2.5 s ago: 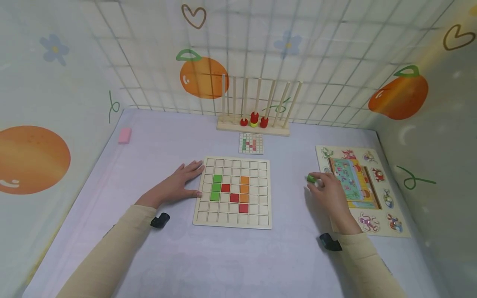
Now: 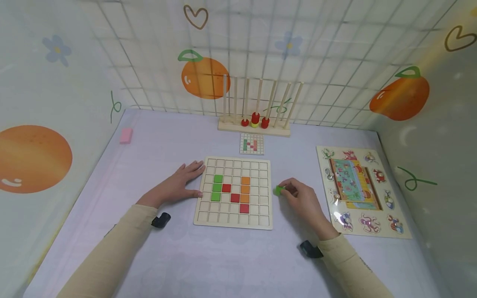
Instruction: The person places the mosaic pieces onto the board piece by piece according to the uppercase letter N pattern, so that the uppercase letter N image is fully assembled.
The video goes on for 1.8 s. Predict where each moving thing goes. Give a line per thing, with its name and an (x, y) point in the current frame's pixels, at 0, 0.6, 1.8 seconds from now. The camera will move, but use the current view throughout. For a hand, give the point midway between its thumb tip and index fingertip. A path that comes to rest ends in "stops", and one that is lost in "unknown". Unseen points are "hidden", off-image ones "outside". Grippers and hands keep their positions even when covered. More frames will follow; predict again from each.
green square mosaic tile: (278, 190) (254, 195) hidden
right hand: (278, 189) (254, 194) unknown

